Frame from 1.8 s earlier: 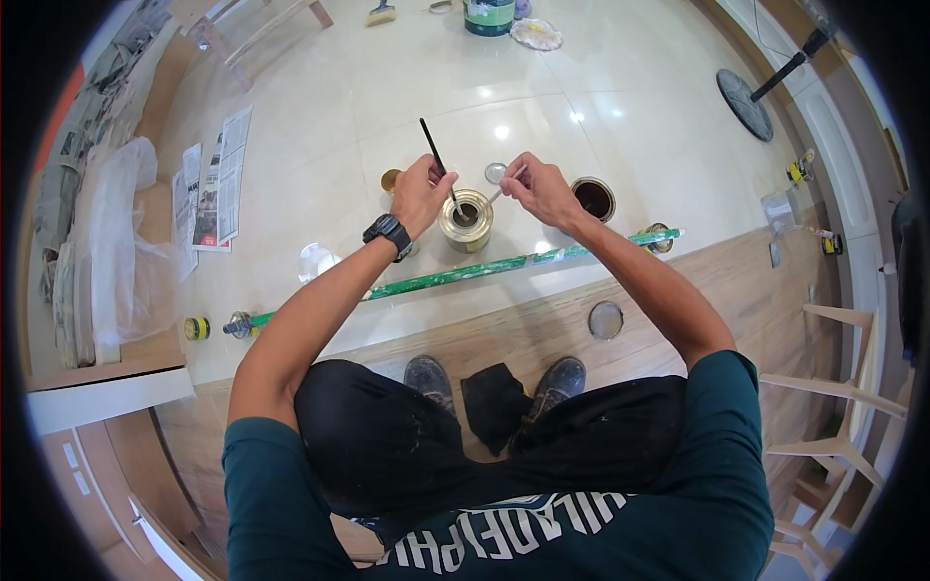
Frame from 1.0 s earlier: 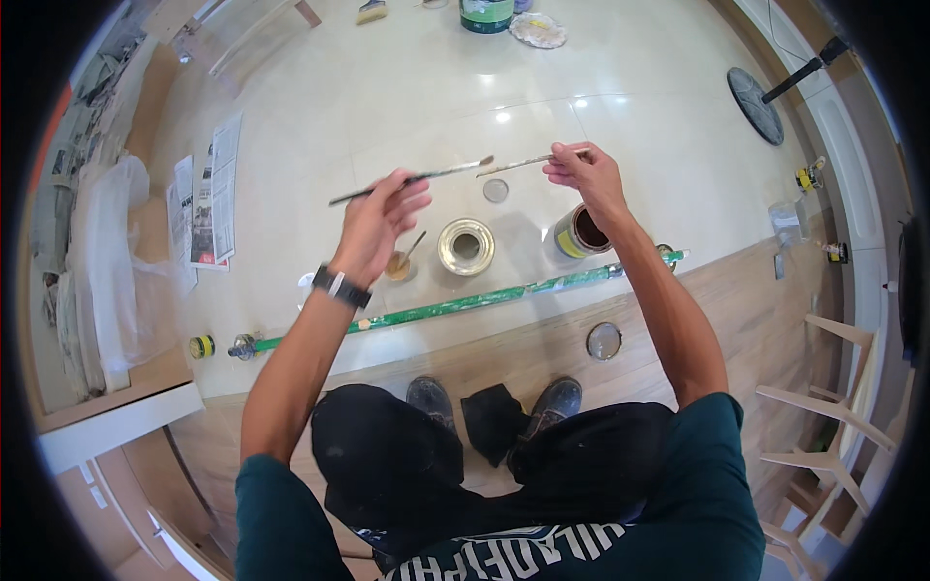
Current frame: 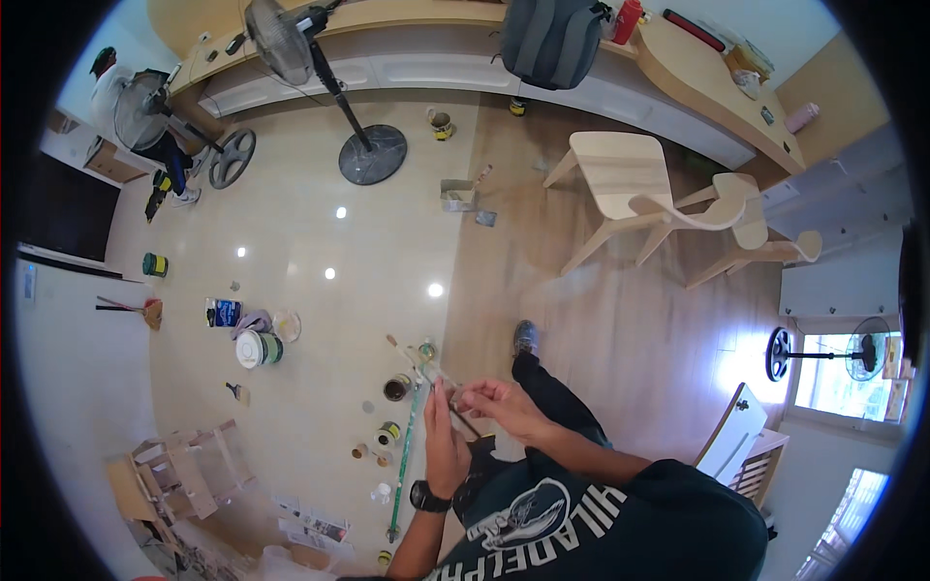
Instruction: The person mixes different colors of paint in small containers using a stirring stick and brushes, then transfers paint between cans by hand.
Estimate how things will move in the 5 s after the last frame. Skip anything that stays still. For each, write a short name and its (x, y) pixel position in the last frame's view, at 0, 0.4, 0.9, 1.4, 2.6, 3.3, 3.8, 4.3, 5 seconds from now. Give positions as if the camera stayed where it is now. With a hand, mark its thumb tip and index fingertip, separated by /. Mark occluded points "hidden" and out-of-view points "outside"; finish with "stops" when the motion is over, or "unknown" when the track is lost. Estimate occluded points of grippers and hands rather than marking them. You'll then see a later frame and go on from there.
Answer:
thin black-handled paintbrush: (440, 394) (547, 234) (449, 147) (405, 164) (403, 183) stops
thin light-handled paintbrush: (440, 376) (563, 235) (460, 150) hidden (405, 182) stops
small paint roller: (471, 186) (471, 186) (471, 186) (471, 186) (439, 168) (432, 165) (429, 166) (432, 167) (434, 174)
left hand: (447, 433)/(438, 384) (560, 296)/(553, 237) (481, 159)/(458, 150) (409, 157)/(420, 163) (411, 184)/(413, 192) stops
right hand: (469, 395)/(460, 392) (580, 262)/(573, 264) (487, 162)/(488, 165) (474, 165)/(476, 162) (447, 167)/(442, 163) (437, 162)/(434, 160) stops

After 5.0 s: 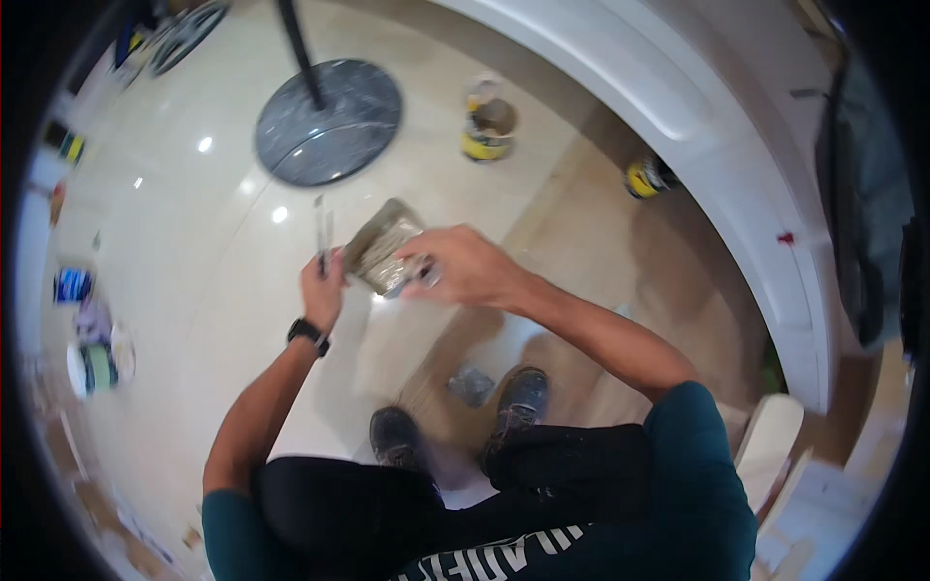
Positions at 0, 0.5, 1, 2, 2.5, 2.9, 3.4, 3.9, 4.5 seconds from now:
thin black-handled paintbrush: (320, 244) (289, 247) (281, 247) (223, 274) (219, 298) (343, 380) (395, 386) (400, 382) (405, 379)
thin light-handled paintbrush: (328, 241) (299, 248) (289, 248) (229, 274) (281, 313) (333, 346) (405, 386) (413, 380) (418, 377)
small paint roller: (404, 267) (302, 277) stops
can of dark paint: (650, 177) (650, 177) (641, 181) (383, 263) (374, 293) stops
white-handled flat paintbrush: hidden hidden hidden (385, 292) (385, 292) (365, 305) (362, 309) (360, 309) (397, 258)
left hand: (340, 251)/(344, 255) (313, 252)/(318, 259) (306, 248)/(312, 255) (245, 279)/(254, 289) (230, 288)/(246, 293) (345, 372)/(352, 370) (393, 376)/(385, 360) (397, 375)/(383, 373) (397, 374)/(382, 376)
right hand: (410, 275)/(407, 250) (603, 195)/(647, 205) (632, 172)/(673, 188) (386, 295)/(399, 227) (379, 334)/(393, 260) (375, 307)/(371, 290) (390, 301)/(383, 290) (388, 294)/(380, 284) (413, 238)/(417, 218)

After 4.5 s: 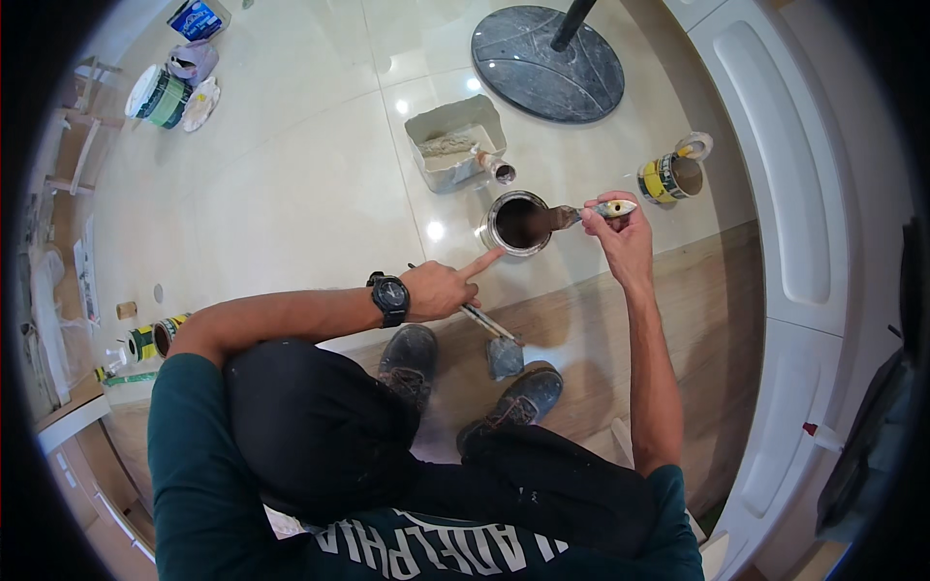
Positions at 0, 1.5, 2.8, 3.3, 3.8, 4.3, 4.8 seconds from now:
left hand: (472, 305)/(453, 297) (455, 295)/(459, 292) (470, 298)/(452, 288) stops

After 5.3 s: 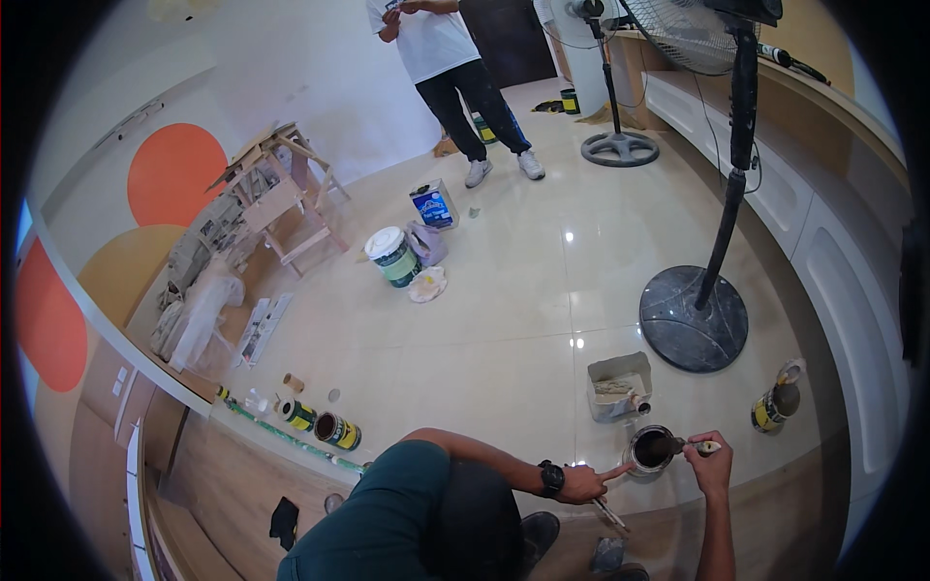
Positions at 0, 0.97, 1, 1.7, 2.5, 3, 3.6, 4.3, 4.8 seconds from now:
thin black-handled paintbrush: (606, 510) (597, 510) (599, 510) (595, 512) (585, 509) (585, 509) (614, 482) (678, 452) (704, 387)
thin light-handled paintbrush: hidden (605, 514) (606, 513) (602, 516) (593, 516) (593, 514) (620, 486) (676, 455) (705, 391)
white-handled flat paintbrush: (684, 446) (698, 433) (700, 433) (661, 446) (644, 461) stops
can of beige paint with attached lid: (776, 407) (776, 407) (776, 407) (776, 407) (778, 406) (718, 421) (696, 431) stops
yellow-handled flat paintbrush: hidden (782, 386) (782, 386) (782, 386) (782, 386) (782, 386) (782, 386) (735, 427) (740, 435)
left hand: (598, 501)/(589, 493) (596, 502)/(586, 494) (598, 502)/(587, 494) (593, 502)/(583, 494) (588, 504)/(579, 496) (586, 502)/(582, 494) (621, 470)/(639, 462) (655, 446)/(680, 429) (691, 405)/(694, 382)
right hand: (688, 447)/(695, 444) (698, 429)/(712, 436) (699, 427)/(714, 436) (650, 447)/(671, 447) (759, 412)/(797, 410) (701, 435)/(742, 413) (684, 450)/(722, 420) (752, 422)/(755, 416) (749, 433)/(757, 429)

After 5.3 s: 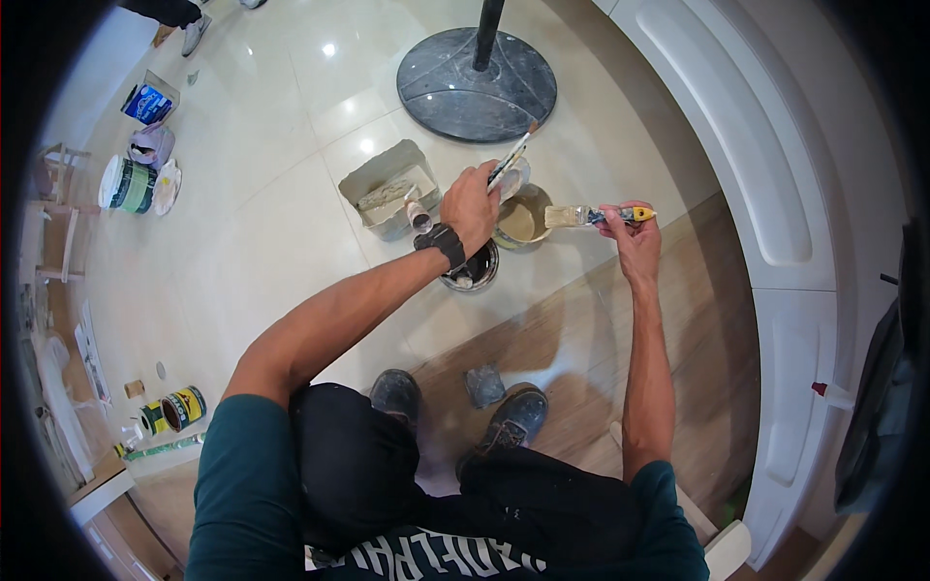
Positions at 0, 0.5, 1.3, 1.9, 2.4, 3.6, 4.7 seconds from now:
right hand: (610, 211)/(619, 205) (606, 202)/(614, 217) (614, 224)/(627, 223) (621, 232)/(633, 229) (609, 236)/(622, 231) (612, 217)/(611, 221) (623, 229)/(617, 235)

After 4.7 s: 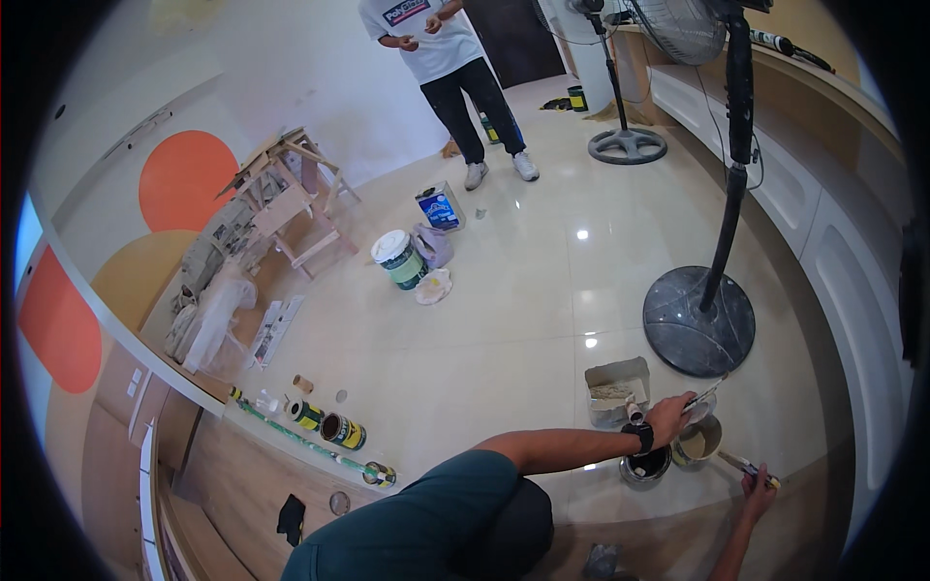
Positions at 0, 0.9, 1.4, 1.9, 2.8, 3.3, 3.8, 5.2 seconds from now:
thin black-handled paintbrush: (700, 397) (706, 393) (526, 405) (325, 384) (682, 470) (698, 411) hidden (702, 420)
yellow-handled flat paintbrush: (747, 468) (769, 469) (836, 361) (728, 301) (749, 452) (741, 457) (740, 458) (804, 437)
left hand: (691, 410)/(694, 396) (695, 408)/(692, 380) (463, 371)/(481, 371) (328, 385)/(366, 396) (658, 473)/(673, 457) (678, 428)/(684, 416) (671, 443)/(674, 432) (691, 450)/(680, 450)
right hand: (767, 464)/(762, 470) (779, 474)/(777, 469) (846, 379)/(835, 371) (759, 312)/(747, 308) (763, 446)/(757, 452) (753, 451)/(752, 458) (740, 451)/(744, 447) (809, 450)/(801, 436)

